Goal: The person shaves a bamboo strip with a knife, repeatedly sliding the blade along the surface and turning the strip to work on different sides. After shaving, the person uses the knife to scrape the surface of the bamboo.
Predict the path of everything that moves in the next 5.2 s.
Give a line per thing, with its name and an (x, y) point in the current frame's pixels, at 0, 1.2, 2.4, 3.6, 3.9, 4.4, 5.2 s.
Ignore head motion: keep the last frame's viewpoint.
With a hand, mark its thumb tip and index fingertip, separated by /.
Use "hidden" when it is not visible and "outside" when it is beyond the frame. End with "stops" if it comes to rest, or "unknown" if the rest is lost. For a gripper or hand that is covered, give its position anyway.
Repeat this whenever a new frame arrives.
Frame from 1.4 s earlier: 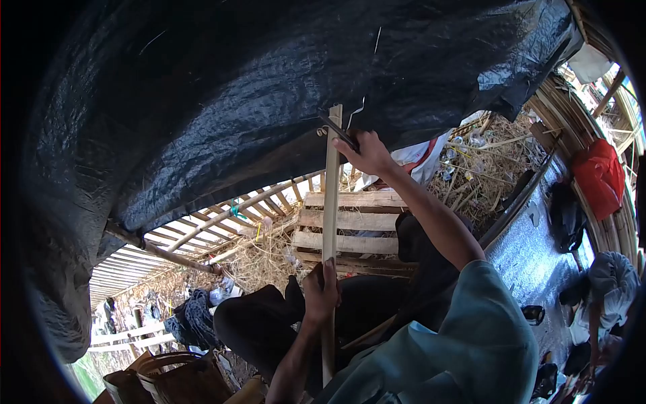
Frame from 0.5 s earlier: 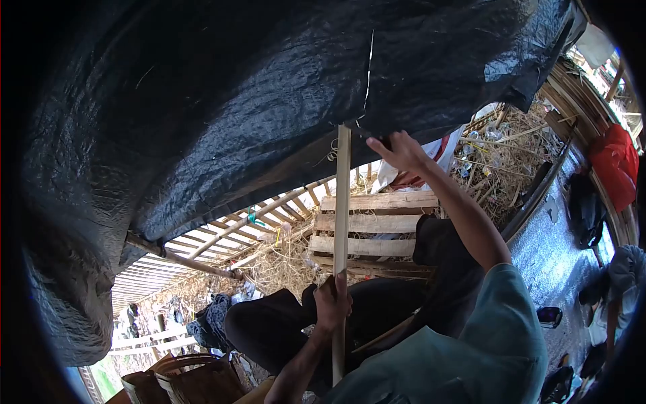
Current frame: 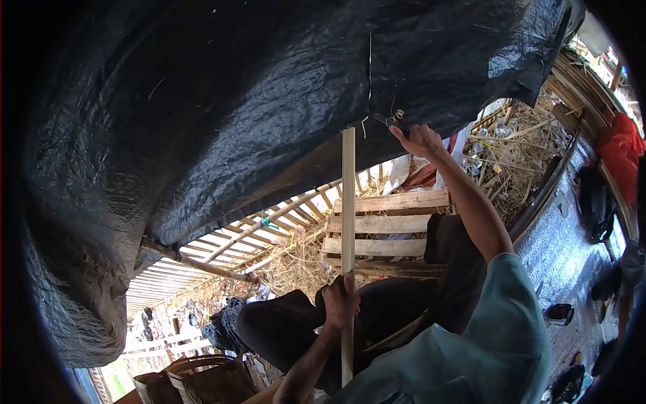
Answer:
long pale bamboo strip: (348, 252) (370, 242) (343, 249) (324, 249) (324, 247) (325, 241) (321, 244)
dark-bladed knife with metal tube handle: (404, 131) (384, 141) (350, 173) (366, 202) (371, 181) (344, 245) (345, 248)
left hand: (350, 274)/(353, 290) (371, 281)/(372, 295) (337, 269)/(339, 276) (330, 263)/(337, 277) (332, 263)/(336, 276) (332, 263)/(336, 274) (328, 263)/(332, 272)
right hand: (391, 129)/(414, 141) (362, 126)/(365, 132) (342, 186)/(350, 170) (360, 177)/(355, 186) (371, 164)/(360, 165) (336, 259)/(340, 233) (332, 263)/(342, 236)

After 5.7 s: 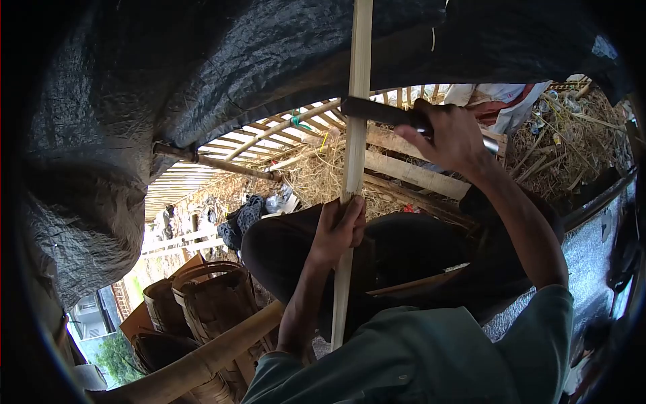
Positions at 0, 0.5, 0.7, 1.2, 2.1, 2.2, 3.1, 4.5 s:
long pale bamboo strip: (354, 167) (354, 170) (355, 168) (342, 178) (342, 170) (342, 169) (341, 156) (340, 156)
dark-bladed knife with metal tube handle: (416, 122) (380, 196) (382, 189) (380, 159) (372, 182) (372, 184) (376, 165) (397, 108)
left hand: (360, 196)/(361, 216) (358, 210)/(359, 208) (356, 203)/(360, 217) (353, 199)/(350, 217) (349, 200)/(347, 214) (348, 199)/(347, 214) (353, 208)/(357, 217) (351, 199)/(349, 217)
right hand: (397, 132)/(421, 116) (360, 214)/(381, 183) (362, 209)/(380, 174) (357, 178)/(383, 149) (355, 208)/(374, 173) (355, 210)/(374, 173) (355, 189)/(376, 151) (372, 115)/(401, 105)

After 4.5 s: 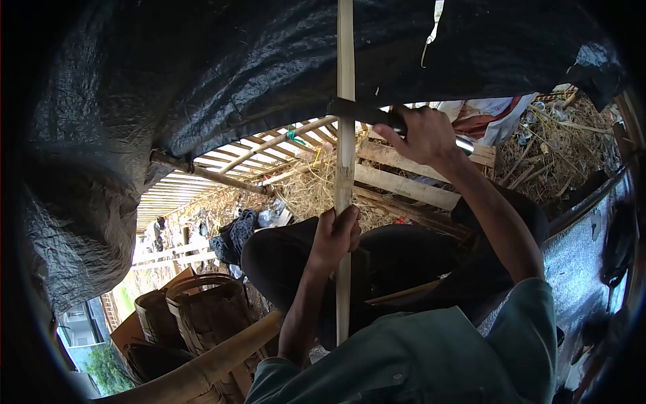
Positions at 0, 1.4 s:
dark-bladed knife with metal tube handle: (398, 122) (380, 171)
right hand: (376, 129)/(401, 120) (361, 193)/(380, 161)

